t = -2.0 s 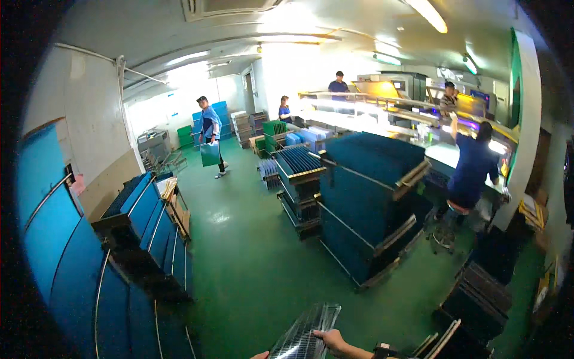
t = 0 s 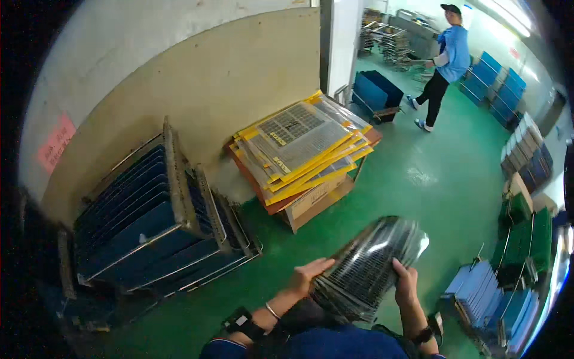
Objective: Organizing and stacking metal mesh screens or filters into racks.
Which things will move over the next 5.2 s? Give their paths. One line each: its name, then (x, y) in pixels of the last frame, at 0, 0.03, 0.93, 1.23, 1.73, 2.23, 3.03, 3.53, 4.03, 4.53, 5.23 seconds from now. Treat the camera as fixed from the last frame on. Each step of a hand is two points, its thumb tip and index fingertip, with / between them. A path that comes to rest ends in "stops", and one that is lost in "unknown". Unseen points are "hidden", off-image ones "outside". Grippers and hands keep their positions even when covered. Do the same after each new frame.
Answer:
black-framed striped mesh sheet: (368, 267) (369, 256) (305, 185) (300, 209) (309, 206) (311, 169) (335, 159) (316, 170) (321, 161) (361, 149) (340, 153)
dark fine-grid mesh sheet: (373, 267) (374, 257) (344, 172) (342, 171) (326, 161) (313, 155) stops
left hand: (324, 277)/(334, 263) (323, 268)/(332, 252) (302, 218)/(299, 225) (287, 250)/(290, 260) (305, 241)/(295, 257) (316, 197)/(325, 204) (295, 206)/(277, 213) (287, 217)/(285, 220) (301, 194)/(300, 198) (271, 197)/(269, 204) (236, 173)/(236, 183)
right hand: (397, 260)/(394, 264) (397, 248)/(393, 253) (384, 160)/(381, 157) (388, 150)/(383, 142) (363, 126)/(358, 119) (359, 157)/(360, 161) (377, 147)/(374, 146) (349, 154)/(351, 148) (364, 154)/(364, 155) (398, 156)/(396, 156) (378, 157)/(384, 156)

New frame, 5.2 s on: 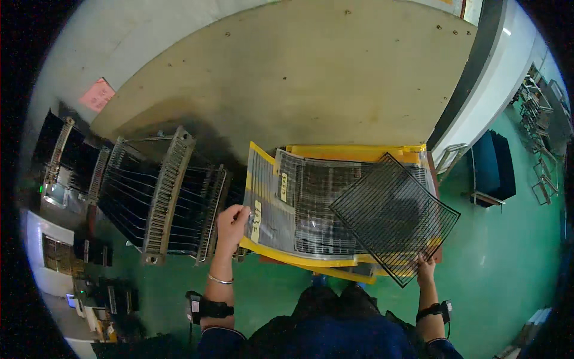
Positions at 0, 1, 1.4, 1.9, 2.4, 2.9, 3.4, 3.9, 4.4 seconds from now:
black-framed striped mesh sheet: (396, 218) (415, 230) (466, 291) (383, 334) (376, 324) (385, 302) (387, 302) (368, 281) (342, 224)
yellow-edged translucent sleeve: (274, 205) (313, 201) (342, 212) (356, 210) (359, 213) (359, 214) (352, 221) (349, 208) (342, 212)
left hand: (246, 209)/(244, 214) (276, 240)/(274, 243) (351, 280)/(351, 271) (328, 267)/(332, 261) (330, 257)/(325, 259) (319, 263)/(317, 263) (328, 280)/(326, 279) (345, 259)/(348, 258) (332, 266)/(337, 265)
right hand: (420, 254)/(431, 253) (432, 267)/(435, 260) (466, 339)/(473, 331) outside outside (397, 344)/(399, 339) (383, 337)/(389, 330) (361, 308)/(359, 304) (362, 280)/(358, 282)

